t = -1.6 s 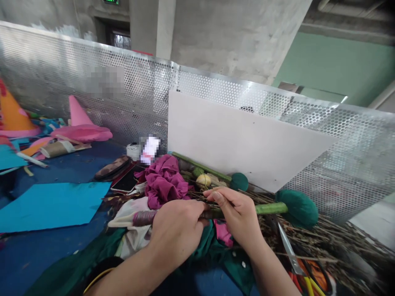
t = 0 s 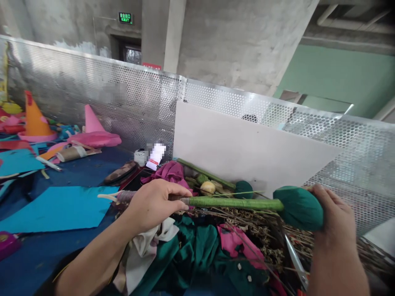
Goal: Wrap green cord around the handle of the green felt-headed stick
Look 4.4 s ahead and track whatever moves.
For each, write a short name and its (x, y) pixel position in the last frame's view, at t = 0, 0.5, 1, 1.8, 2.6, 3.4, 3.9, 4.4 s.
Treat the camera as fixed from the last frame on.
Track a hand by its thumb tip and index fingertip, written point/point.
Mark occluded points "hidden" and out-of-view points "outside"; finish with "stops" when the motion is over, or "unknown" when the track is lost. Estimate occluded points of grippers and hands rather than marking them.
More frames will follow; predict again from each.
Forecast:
green felt-headed stick: (219, 202) (231, 182) (226, 186) (231, 199) (229, 222) (221, 201) (215, 207) (228, 191)
green cord strand: (247, 193) (211, 217) (211, 208) (214, 218) (212, 204) (239, 202) (247, 197) (253, 199)
left hand: (186, 205)/(191, 199) (200, 204)/(202, 195) (207, 205)/(207, 200) (206, 215)/(210, 204) (206, 222)/(213, 223) (194, 206)/(203, 199) (189, 210)/(196, 202) (190, 208)/(198, 201)
right hand: (310, 185)/(310, 191) (241, 191)/(238, 186) (225, 229)/(212, 239) (222, 227)/(214, 241) (220, 202)/(215, 211) (262, 202)/(262, 216) (311, 190)/(310, 188) (284, 184)/(283, 192)

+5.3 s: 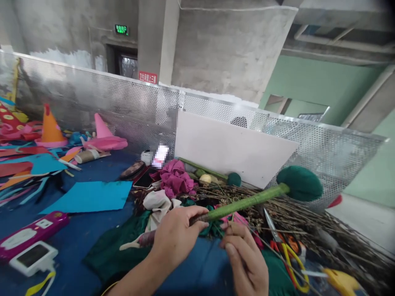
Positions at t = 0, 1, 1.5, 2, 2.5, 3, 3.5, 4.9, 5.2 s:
green felt-headed stick: (225, 210) (225, 236) (225, 249) (228, 256) (224, 247) (200, 213) (198, 206) (172, 161) (170, 162)
green cord strand: (230, 224) (218, 243) (226, 232) (225, 230) (230, 227) (266, 220) (267, 219) hidden (214, 275)
ball of green cord: (200, 173) (200, 173) (200, 173) (200, 173) (200, 173) (200, 173) (200, 173) hidden (179, 216)
left hand: (204, 223)/(209, 213) (206, 245)/(212, 241) (209, 251)/(215, 251) (213, 255)/(219, 254) (212, 244)/(220, 244) (183, 215)/(189, 209) (176, 212)/(181, 203) (154, 187)/(156, 179) (154, 186)/(156, 179)
right hand: (229, 245)/(221, 251) (229, 256)/(217, 262) (229, 244)/(220, 234) (228, 236)/(219, 235) (237, 235)/(231, 245) (330, 230)/(327, 241) (312, 223)/(309, 222) unknown

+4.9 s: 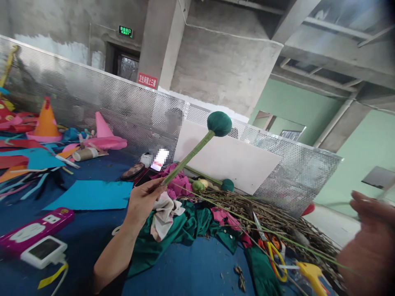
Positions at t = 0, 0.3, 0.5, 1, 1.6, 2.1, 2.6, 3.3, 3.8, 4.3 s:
green felt-headed stick: (182, 164) (179, 165) (181, 166) (183, 168) (189, 171) (190, 170) (190, 171) (190, 174) (189, 174) (192, 176)
green cord strand: hidden (219, 259) (220, 265) (197, 271) stops
ball of green cord: hidden (186, 213) (187, 211) (186, 209) (187, 206) (192, 208) (200, 211) (202, 210) (202, 210) (192, 172)
left hand: (167, 186)/(166, 180) (166, 185)/(165, 180) (168, 186)/(167, 179) (170, 187)/(170, 181) (174, 189)/(174, 183) (175, 190)/(175, 184) (176, 190)/(175, 184) (176, 191)/(175, 185) (177, 191)/(177, 185) (178, 193)/(179, 187)

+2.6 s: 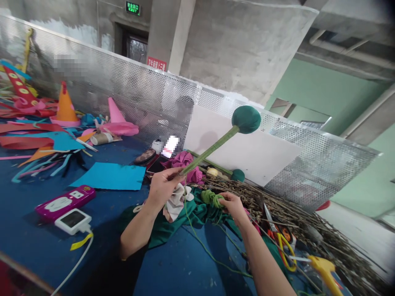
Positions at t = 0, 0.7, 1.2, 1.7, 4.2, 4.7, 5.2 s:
green felt-headed stick: (201, 158) (201, 161) (200, 161) (203, 163) (216, 172) (260, 175) (259, 184)
green cord strand: (213, 257) (213, 257) (213, 257) (213, 257) (213, 257) (233, 201) (248, 203)
ball of green cord: (209, 197) (211, 196) (211, 197) (202, 159) (203, 163) stops
left hand: (186, 176)/(185, 170) (186, 177)/(185, 171) (187, 177)/(187, 171) (188, 179)/(189, 173) (199, 188)/(197, 180) (239, 186)/(236, 176) (240, 194)/(241, 188)
right hand: (217, 197)/(217, 196) (214, 197)/(217, 197) (214, 201)/(215, 193) (219, 157)/(221, 155) (341, 255)/(339, 261) (240, 196)/(231, 191) (266, 207)/(255, 222)

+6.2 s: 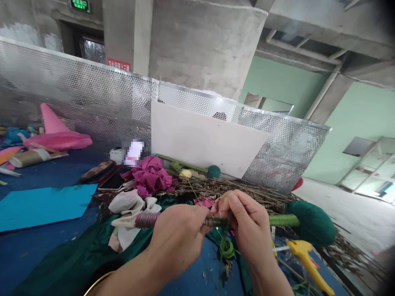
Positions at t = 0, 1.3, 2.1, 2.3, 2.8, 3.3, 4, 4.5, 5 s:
green felt-headed stick: (222, 221) (229, 226) (204, 192) (207, 199) (231, 187) (224, 185) (219, 195) (220, 214) (223, 210)
green cord strand: (216, 206) (216, 206) (245, 187) (242, 190) (205, 217) (202, 214) (200, 214) (207, 197) (212, 206)
left hand: (203, 224)/(203, 228) (215, 226)/(224, 225) (175, 192)/(184, 188) (169, 195)/(179, 190) (188, 202)/(195, 195) (193, 201)/(199, 191) (194, 205)/(199, 198) (201, 214)/(201, 216) (203, 214)/(212, 207)
right hand: (229, 195)/(222, 216) (225, 190)/(217, 206) (307, 187)/(302, 192) (305, 189)/(298, 188) (222, 194)/(215, 199) (216, 231)/(199, 249) (207, 223)/(196, 238) (220, 195)/(207, 198) (226, 197)/(215, 210)

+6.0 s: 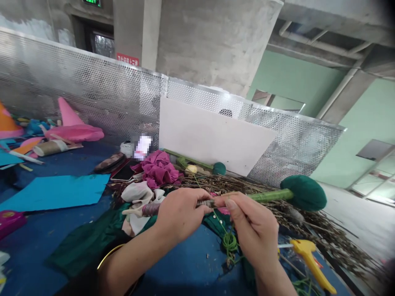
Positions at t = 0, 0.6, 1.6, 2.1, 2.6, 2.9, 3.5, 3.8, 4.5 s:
green felt-headed stick: (225, 201) (227, 213) (216, 195) (214, 186) (232, 186) (228, 175) (225, 181) (229, 182) (225, 201)
green cord strand: (214, 206) (212, 196) (229, 187) (248, 181) (247, 191) (206, 207) (207, 204) (206, 207) (214, 193)
left hand: (207, 207)/(212, 205) (207, 214)/(210, 214) (201, 194)/(208, 192) (178, 186)/(184, 181) (190, 194)/(194, 187) (197, 192)/(201, 185) (203, 197)/(206, 192) (205, 198)/(205, 190) (204, 206)/(205, 204)
right hand: (228, 203)/(214, 208) (225, 189)/(216, 197) (256, 184)/(253, 198) (307, 185)/(309, 190) (278, 186)/(279, 186) (206, 196)/(204, 187) (218, 204)/(210, 227) (208, 214)/(201, 233) (223, 198)/(211, 203)

